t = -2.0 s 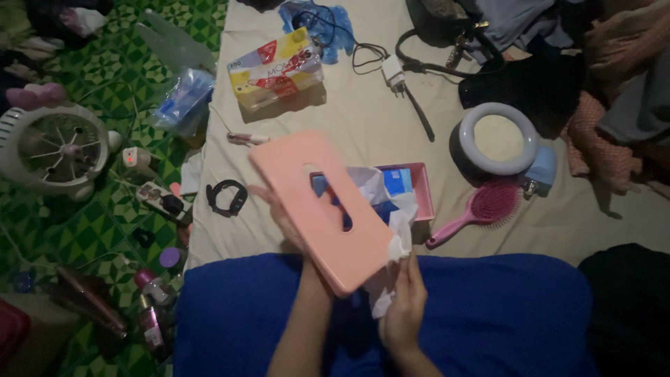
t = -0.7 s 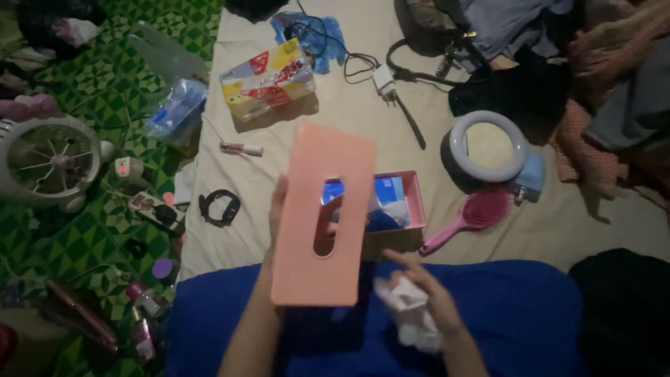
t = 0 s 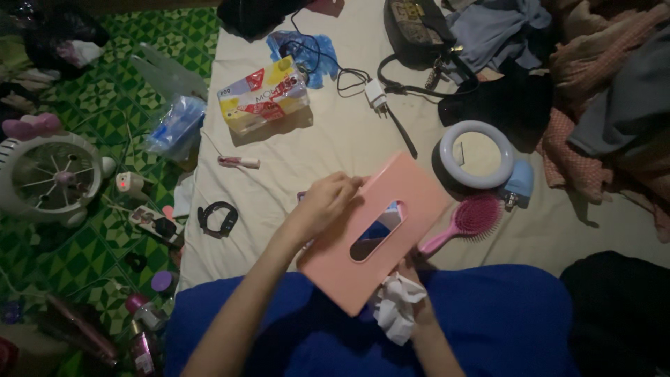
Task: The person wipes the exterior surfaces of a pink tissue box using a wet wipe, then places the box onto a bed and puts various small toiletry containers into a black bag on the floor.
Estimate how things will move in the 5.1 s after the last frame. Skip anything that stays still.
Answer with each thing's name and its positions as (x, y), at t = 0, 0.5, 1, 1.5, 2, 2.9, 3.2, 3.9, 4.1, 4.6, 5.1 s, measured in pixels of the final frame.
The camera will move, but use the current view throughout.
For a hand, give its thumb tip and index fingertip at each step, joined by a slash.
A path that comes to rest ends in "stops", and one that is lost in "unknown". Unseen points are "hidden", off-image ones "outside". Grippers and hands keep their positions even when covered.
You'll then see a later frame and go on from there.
pink tissue box lid: (375, 232) (374, 213) (355, 207) (349, 207) (352, 209) (359, 214) (358, 213) (353, 213) (346, 212) stops
crumpled white wet wipe: (397, 306) (382, 305) (371, 313) (371, 312) (373, 308) (422, 235) (419, 233) (416, 232) (377, 232) (393, 242) (399, 229)
white tissue sheet: (362, 204) (362, 204) (362, 204) (362, 204) (362, 204) (362, 204) (362, 204) (362, 204) (342, 202) (351, 214) (356, 213)
left hand: (359, 190)/(368, 175) (373, 265)/(390, 177) (371, 229)/(398, 189) (341, 246)/(382, 189) (344, 244)/(382, 185) (296, 215)/(295, 209) (300, 217)/(299, 212) (305, 218)/(290, 198) (335, 221)/(329, 201) (334, 222)/(332, 203) (321, 224)/(323, 206)
right hand: (389, 260)/(377, 255) (378, 265)/(372, 263) (368, 272)/(355, 261) (367, 272)/(356, 263) (372, 269)/(360, 261) (414, 207)/(409, 210) (413, 205)/(409, 208) (405, 205)/(412, 199) (369, 204)/(371, 184) (389, 228)/(385, 219) (398, 208)/(396, 190)

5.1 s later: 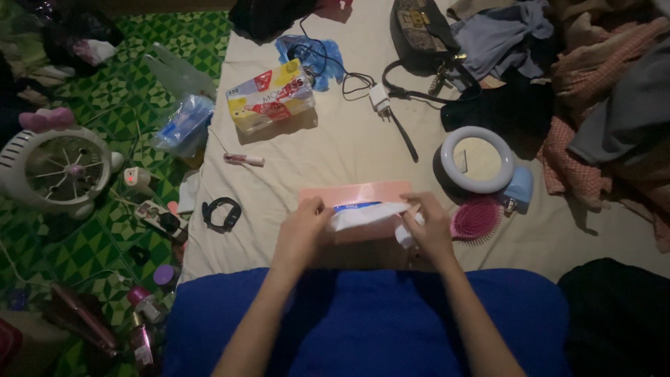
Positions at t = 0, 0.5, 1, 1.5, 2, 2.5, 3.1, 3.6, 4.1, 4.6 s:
crumpled white wet wipe: (406, 235) (418, 235) (416, 239) (406, 246) (411, 248) (378, 244) (318, 235) outside hidden hidden
black wristwatch: (221, 215) (221, 215) (234, 217) (332, 145) (559, 229) (566, 231) (566, 231) hidden hidden hidden
left hand: (331, 227)/(334, 210) (254, 220)/(240, 189) (223, 235)/(230, 212) (316, 162)/(321, 147) (549, 214)/(547, 212) (517, 191)/(521, 188) (288, 257)/(273, 212) outside outside outside
right hand: (405, 214)/(404, 196) (408, 212)/(432, 172) (416, 212)/(429, 182) (410, 216)/(411, 202) (424, 224)/(425, 214) (427, 223)/(425, 214) (344, 194)/(325, 182) outside outside outside

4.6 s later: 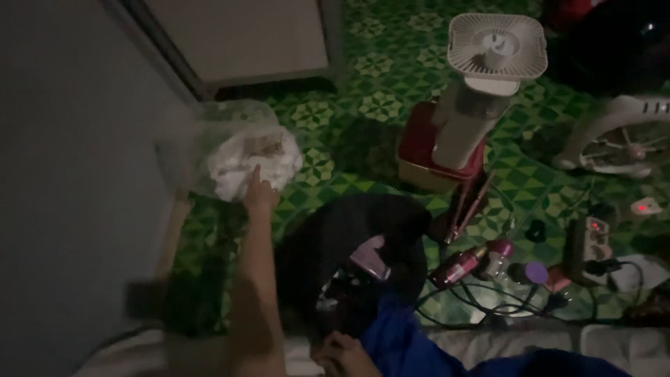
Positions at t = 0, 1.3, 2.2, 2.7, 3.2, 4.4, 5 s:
crumpled white wet wipe: hidden hidden hidden hidden (302, 249) (409, 293) hidden
clear plastic bag of used tissues: (246, 157) (287, 200) (334, 212) (393, 242) stops
left hand: (275, 191)/(268, 191) (277, 178)/(284, 154) (275, 222)/(276, 212) (228, 223)/(221, 219) (310, 251)/(306, 229) (399, 294)/(399, 273) (320, 206)/(322, 198)
right hand: (323, 360)/(318, 353) (325, 363)/(326, 355) (318, 376)/(317, 368) outside/(309, 368) (393, 336)/(382, 323) (434, 312)/(433, 290) (502, 318)/(489, 300)

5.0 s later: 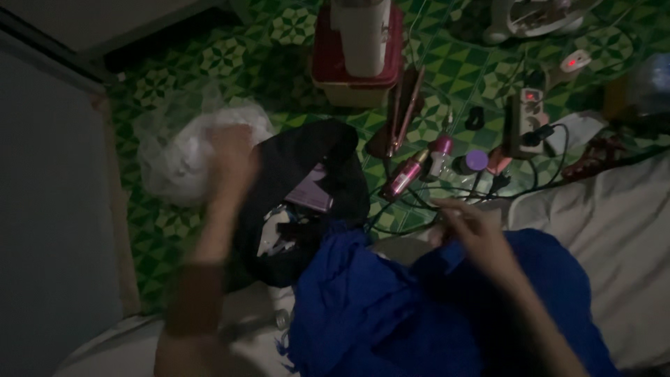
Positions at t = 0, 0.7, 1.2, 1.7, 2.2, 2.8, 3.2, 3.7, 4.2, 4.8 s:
black toiletry bag: (304, 199) (321, 197) (320, 194) (323, 193) (326, 191) (316, 195) (309, 195) (303, 197) (297, 206) (299, 214)
small clear cosmetic jar: (280, 319) (280, 319) (280, 319) (280, 319) (280, 319) (287, 308) hidden hidden hidden hidden
left hand: (251, 149)/(253, 140) (290, 196)/(303, 167) (309, 251)/(311, 220) (337, 233)/(339, 220) (335, 221)/(338, 214) (288, 313)/(285, 298) (224, 313)/(217, 314) (319, 220)/(318, 215) (442, 190)/(444, 184) (451, 187)/(446, 185)
right hand: (442, 217)/(431, 203) (386, 241)/(381, 228) (392, 249)/(381, 237) (395, 246)/(387, 235) (390, 242)/(401, 233) (403, 241)/(400, 224) (393, 244)/(392, 226) (389, 244)/(380, 227) (374, 262)/(372, 252) (370, 267)/(369, 251)

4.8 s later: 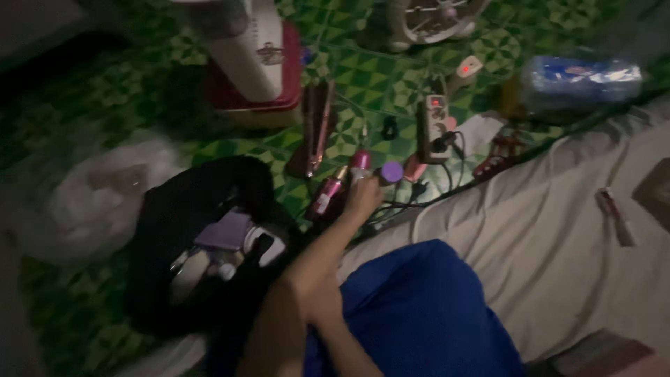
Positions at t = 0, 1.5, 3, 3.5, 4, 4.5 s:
black toiletry bag: (209, 251) (204, 258) (202, 262) (218, 282) stops
left hand: (378, 191)/(373, 189) (40, 210)/(31, 185) (61, 176)/(37, 145) (325, 119)/(324, 100) (326, 55)/(318, 51) (337, 54)/(332, 47)
right hand: (297, 294)/(295, 276) (292, 289)/(291, 274) (289, 274)/(296, 257) (420, 186)/(421, 169) (446, 137)/(448, 129) (435, 135)/(435, 131)

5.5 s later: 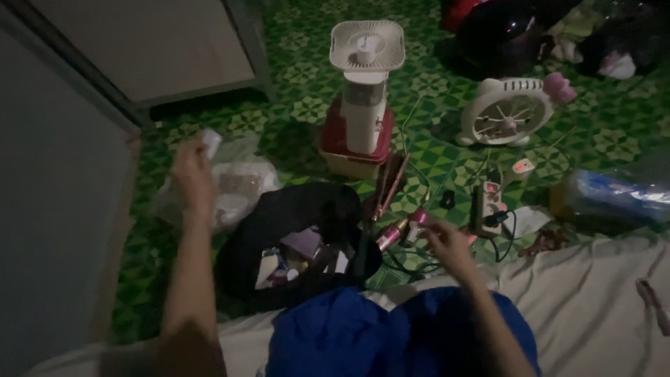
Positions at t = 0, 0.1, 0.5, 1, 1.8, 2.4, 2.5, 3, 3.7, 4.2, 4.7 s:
black toiletry bag: (296, 249) (296, 249) (296, 249) (296, 249) (296, 249) (310, 217) (308, 215) (308, 214) (313, 217) (309, 222) (318, 218)
small purple wrapper: (209, 143) (190, 136) hidden hidden hidden hidden hidden (251, 163) stops
left hand: (202, 152)/(202, 150) (180, 137)/(187, 139) (226, 153)/(208, 170) (236, 159)/(233, 160) (211, 168)/(206, 157) (270, 174)/(289, 152) (266, 171)/(283, 152) (307, 232)/(307, 224) (318, 251)/(323, 233) (283, 239)/(282, 223) (334, 267)/(348, 255)
right hand: (429, 234)/(423, 226) (416, 245)/(411, 234) (411, 249)/(410, 237) (411, 238)/(410, 228) (363, 229)/(360, 218) (378, 259)/(366, 230) (372, 260)/(359, 240) (368, 254)/(372, 245) (373, 265)/(368, 247) (374, 267)/(372, 249) (359, 259)/(346, 246)

